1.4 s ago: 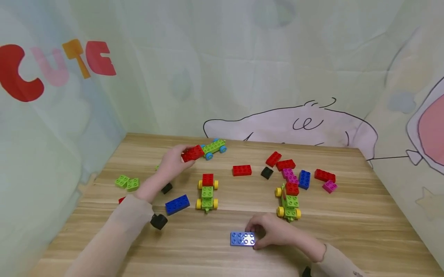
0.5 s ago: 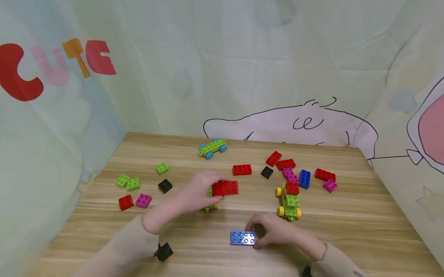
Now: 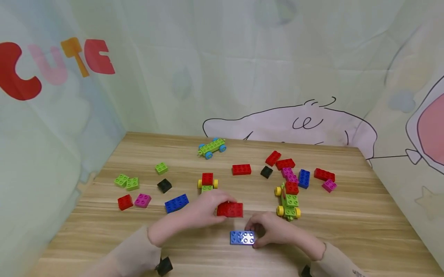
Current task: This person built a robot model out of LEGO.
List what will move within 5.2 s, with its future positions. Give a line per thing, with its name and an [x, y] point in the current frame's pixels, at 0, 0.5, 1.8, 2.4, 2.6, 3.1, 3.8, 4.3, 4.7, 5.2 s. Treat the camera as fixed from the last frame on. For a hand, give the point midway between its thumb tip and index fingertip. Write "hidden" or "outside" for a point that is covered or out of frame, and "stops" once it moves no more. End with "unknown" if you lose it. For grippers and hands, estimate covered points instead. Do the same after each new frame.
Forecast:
red 2x4 brick: [230, 209] [231, 225] [229, 233] stops
left hand: [225, 208] [226, 225] [224, 233] stops
right hand: [240, 237] [240, 236] [237, 231] [230, 232] stops

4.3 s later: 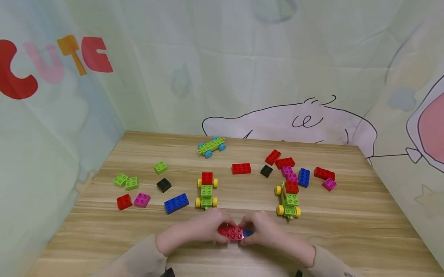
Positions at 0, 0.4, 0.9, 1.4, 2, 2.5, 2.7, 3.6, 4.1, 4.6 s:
right hand: [230, 235] [231, 235] [230, 235] [229, 234] [234, 211] [237, 179] [237, 165] [226, 150] [225, 157] [227, 163]

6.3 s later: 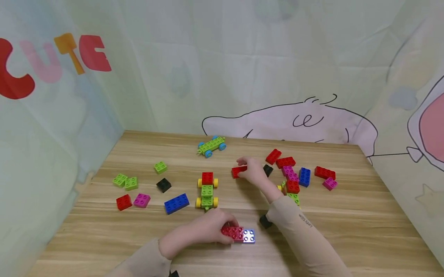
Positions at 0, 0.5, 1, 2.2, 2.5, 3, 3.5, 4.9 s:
red 2x4 brick: [240, 172] [240, 171] [240, 171] [240, 169] [241, 167] [246, 177] [252, 192] [256, 229]
right hand: [229, 167] [229, 171] [229, 171] [230, 168] [230, 166] [234, 175] [239, 190] [242, 230]

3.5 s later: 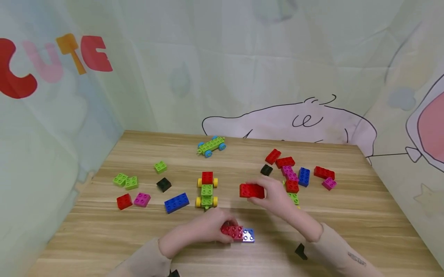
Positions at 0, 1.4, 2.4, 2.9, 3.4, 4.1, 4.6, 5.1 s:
red 2x4 brick: [252, 191] [256, 228] [255, 232] stops
right hand: [238, 189] [242, 229] [240, 234] [240, 234] [241, 235] [238, 233] stops

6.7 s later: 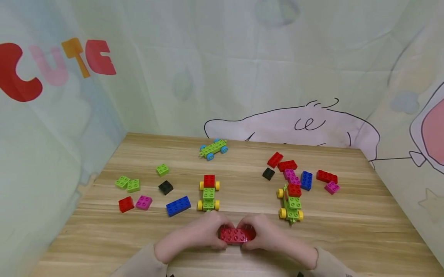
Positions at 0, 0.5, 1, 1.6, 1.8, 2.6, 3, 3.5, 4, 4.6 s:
red 2x4 brick: [232, 235] [235, 219] [230, 205] [222, 191] [220, 186] [217, 172] [216, 172] [215, 174] stops
red 2x4 brick: [252, 235] [254, 219] [250, 206] [243, 191] [240, 186] [235, 172] [233, 171] [230, 173] stops
left hand: [223, 237] [225, 220] [222, 205] [216, 191] [214, 186] [203, 171] [202, 172] [201, 172] [202, 174] [203, 176]
right hand: [231, 237] [234, 221] [230, 206] [221, 191] [220, 187] [215, 173] [214, 172] [212, 174] stops

